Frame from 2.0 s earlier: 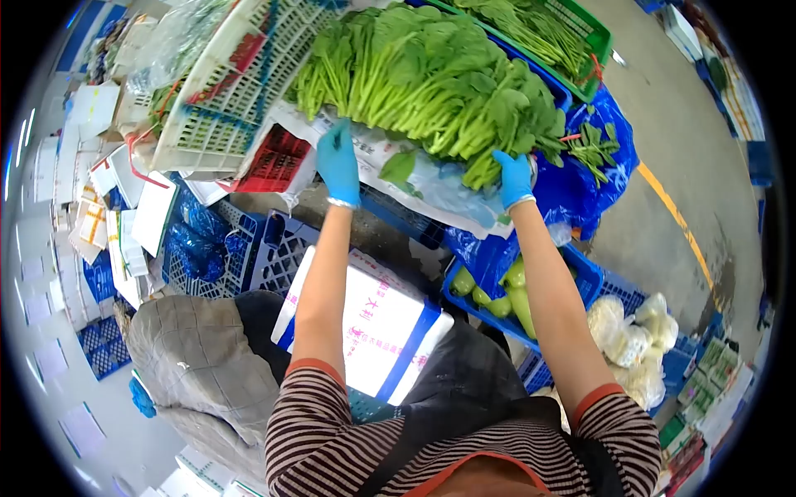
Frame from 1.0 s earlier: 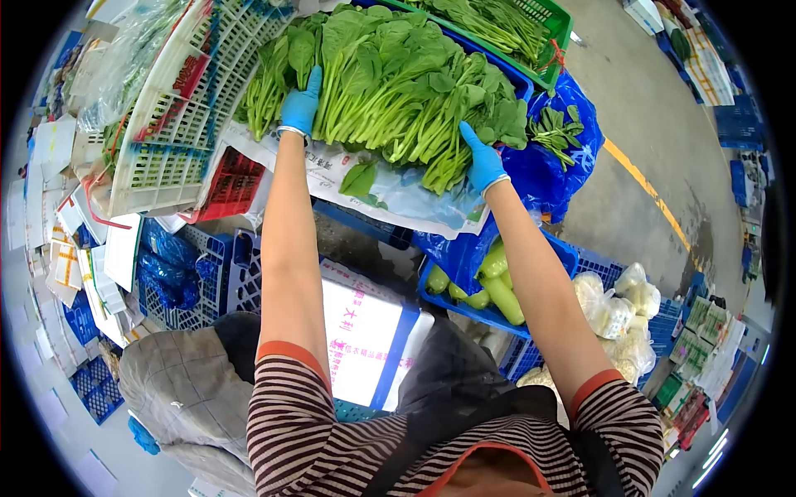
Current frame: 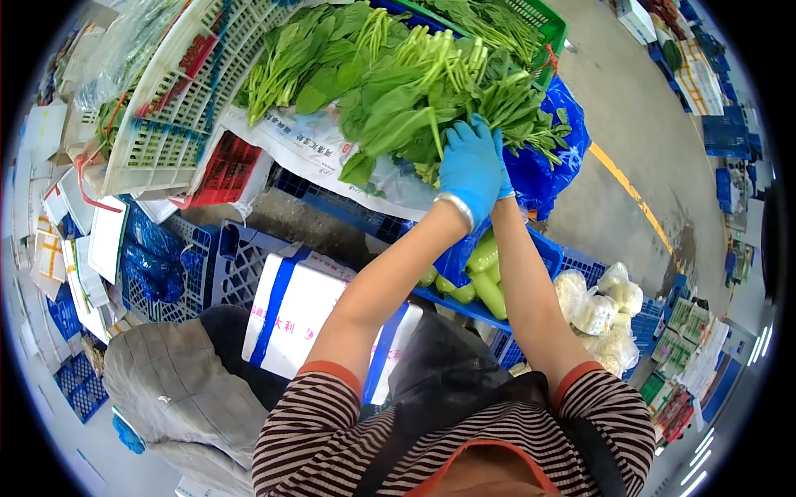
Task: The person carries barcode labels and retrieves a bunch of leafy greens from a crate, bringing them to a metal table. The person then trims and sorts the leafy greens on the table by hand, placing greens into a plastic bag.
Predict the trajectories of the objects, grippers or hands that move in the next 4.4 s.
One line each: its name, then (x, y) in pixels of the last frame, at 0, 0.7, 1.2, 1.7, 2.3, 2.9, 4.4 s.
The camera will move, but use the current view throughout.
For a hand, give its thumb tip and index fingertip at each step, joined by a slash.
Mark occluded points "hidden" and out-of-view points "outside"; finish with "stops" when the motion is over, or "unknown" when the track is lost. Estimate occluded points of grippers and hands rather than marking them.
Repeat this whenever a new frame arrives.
large bunch of leafy greens: (429, 97) (451, 115) (458, 121) (471, 116) (469, 137) (508, 308) (477, 494)
left hand: (500, 156)/(486, 138) (390, 63)/(378, 84) (419, 62)/(404, 87) (438, 86)/(428, 83) (430, 134)/(429, 129) (497, 374)/(491, 330) outside
right hand: (506, 134)/(470, 117) (504, 139)/(482, 129) (512, 139)/(491, 127) (507, 146)/(489, 140) unknown

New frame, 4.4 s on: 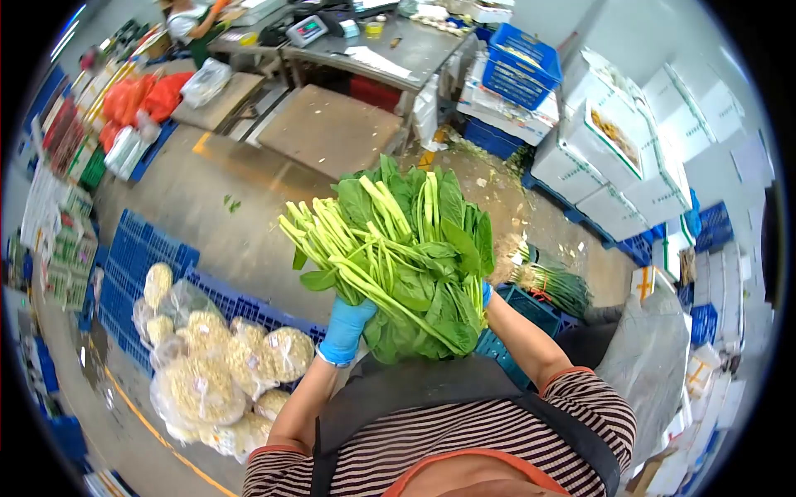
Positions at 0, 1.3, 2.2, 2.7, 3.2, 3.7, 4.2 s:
large bunch of leafy greens: (404, 261) (455, 34) (419, 39) stops
left hand: (377, 290)/(372, 271) (448, 13)/(441, 12) (419, 50)/(416, 55) (435, 61)/(433, 64) (439, 73)/(432, 72) stops
right hand: (444, 249)/(426, 250) (480, 18)/(475, 27) (436, 12)/(436, 13) (458, 63)/(463, 64) (443, 78)/(441, 81) (450, 67)/(453, 70) (461, 56)/(463, 61)

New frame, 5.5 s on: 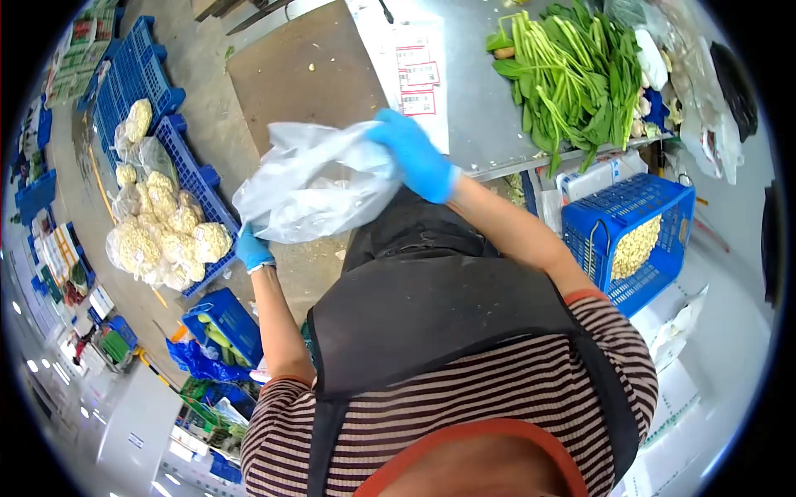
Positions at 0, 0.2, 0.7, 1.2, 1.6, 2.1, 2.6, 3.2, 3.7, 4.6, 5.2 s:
clear plastic bag: (317, 183) (290, 168) (302, 141) (320, 148) (328, 132) (340, 126) stops
wooden-handled knife: (505, 52) (505, 52) (505, 52) (505, 52) (505, 52) (546, 51) (608, 55) (672, 209) (653, 194) (586, 195) (627, 186)
small bunch of leafy greens: hidden hidden hidden hidden hidden hidden hidden hidden (628, 120) (608, 91) (602, 94)
left hand: (244, 223)/(246, 213) (278, 217)/(269, 216) (318, 165)/(308, 160) (286, 158)/(294, 156) (307, 152)/(309, 144) (433, 149)/(440, 138) (540, 166)/(541, 159) (627, 122)/(636, 126) (621, 126)/(642, 129) (601, 120)/(613, 111) (598, 120)/(610, 109)
right hand: (372, 132)/(373, 134) (299, 118)/(313, 118) (286, 98)/(288, 89) (309, 142)/(314, 137) (359, 122)/(352, 118) (499, 53)/(497, 54) (626, 69)/(612, 57) (659, 208)/(653, 191) (634, 175)/(631, 162) (561, 195)/(561, 183) (586, 153)/(586, 141)

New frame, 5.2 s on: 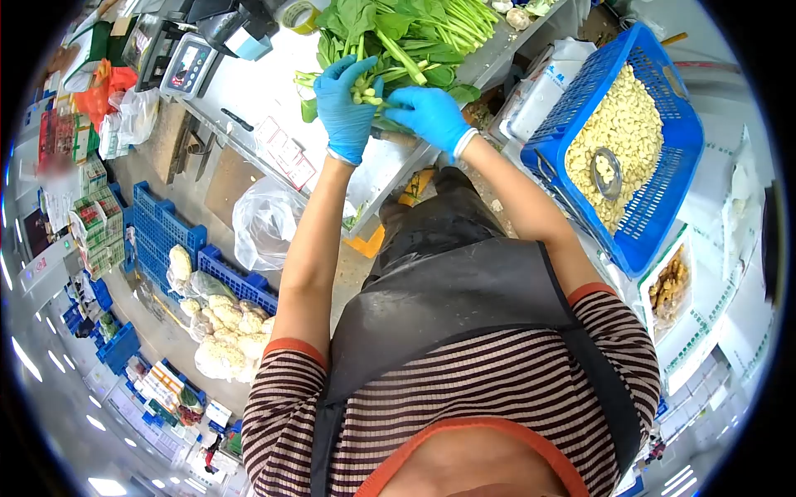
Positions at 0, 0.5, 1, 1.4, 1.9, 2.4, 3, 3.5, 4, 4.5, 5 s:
large bunch of leafy greens: (410, 40) (409, 42) (403, 35) (383, 39) (289, 123) stops
wooden-handled knife: (396, 134) (396, 134) (396, 134) (396, 134) (368, 88) (299, 96) (295, 105) (253, 111) (253, 111) hidden hidden
small bunch of leafy greens: (356, 56) (322, 44) (244, 57) (253, 99) (273, 105) (295, 155) stops
left hand: (376, 80)/(368, 61) (312, 45)/(294, 38) (212, 61)/(193, 59) (236, 95)/(222, 92) (319, 111)/(300, 97) (347, 189)/(328, 162) (279, 157)/(269, 141) (345, 191)/(354, 181) (363, 159)/(393, 156) (335, 165)/(354, 159) (326, 192)/(338, 182)
right hand: (390, 122)/(390, 108) (359, 101)/(341, 88) (372, 86)/(350, 82) (362, 26)/(350, 19) (402, 96)/(409, 81) (380, 75)/(373, 57) (305, 107)/(312, 86) (372, 138)/(373, 146) (392, 163)/(389, 180) (459, 159)/(462, 133) (379, 220)/(376, 212)

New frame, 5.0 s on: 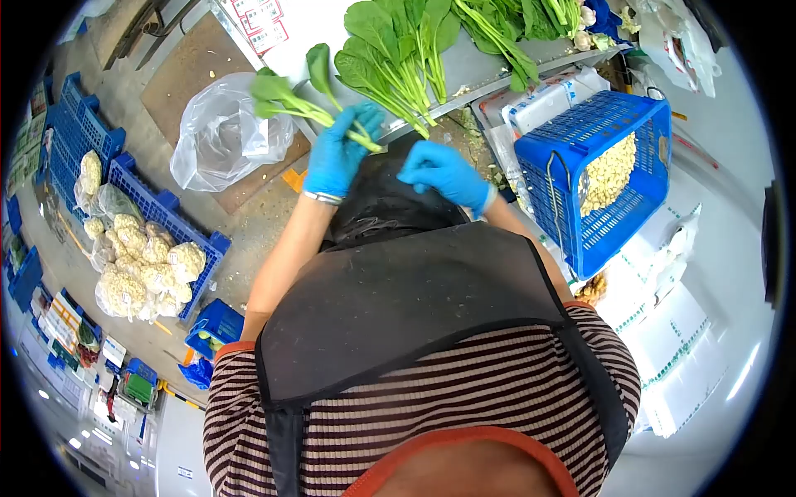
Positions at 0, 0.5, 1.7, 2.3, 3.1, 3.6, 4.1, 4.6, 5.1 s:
small bunch of leafy greens: (396, 56) (396, 56) (396, 56) (396, 56) (396, 56) (338, 103) (350, 95) (361, 90) (338, 85)
left hand: (350, 111)/(365, 105) (362, 134)/(371, 128) (357, 123)/(366, 114) (389, 122)/(401, 114) (381, 122)/(393, 115) (359, 126)/(368, 116) (387, 118)/(391, 115) (397, 106)/(405, 107) (366, 116)/(374, 108)
right hand: (413, 167)/(409, 156) (416, 138)/(419, 126) (433, 102)/(429, 103) (439, 120)/(431, 126) (431, 126)/(425, 125) (414, 124)/(420, 123) (393, 123)/(397, 125) (437, 124)/(431, 127) (449, 133)/(455, 122)

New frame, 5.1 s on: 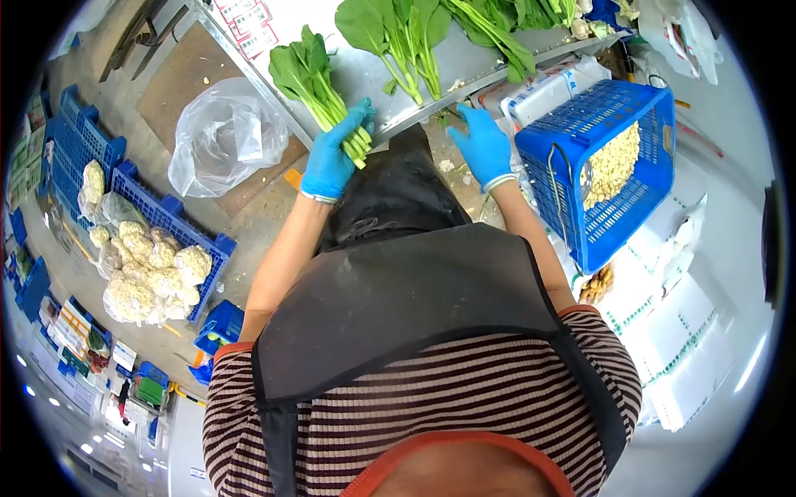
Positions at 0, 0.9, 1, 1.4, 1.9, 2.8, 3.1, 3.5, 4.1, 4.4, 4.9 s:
small bunch of leafy greens: (317, 92) (343, 95) (344, 95) (355, 87) (356, 79) (354, 91) (351, 81) (346, 90) (371, 79) (374, 78) (387, 79)
left hand: (356, 117)/(364, 109) (372, 123)/(384, 115) (376, 122)/(387, 114) (397, 120)/(402, 112) (402, 100)/(407, 99) (384, 106)/(392, 101) (361, 85)/(376, 79) (368, 119)/(381, 108) (416, 107)/(417, 108) (413, 112)/(417, 113) (417, 110)/(429, 106)
right hand: (444, 130)/(450, 118) (391, 148)/(401, 151) (393, 149)/(412, 148) (408, 128)/(406, 127) (421, 128)/(427, 119) (476, 109)/(464, 104) (467, 91)/(464, 85) (442, 90)/(443, 92) (446, 132)/(448, 126) (453, 133)/(437, 133) (455, 133)/(451, 131)

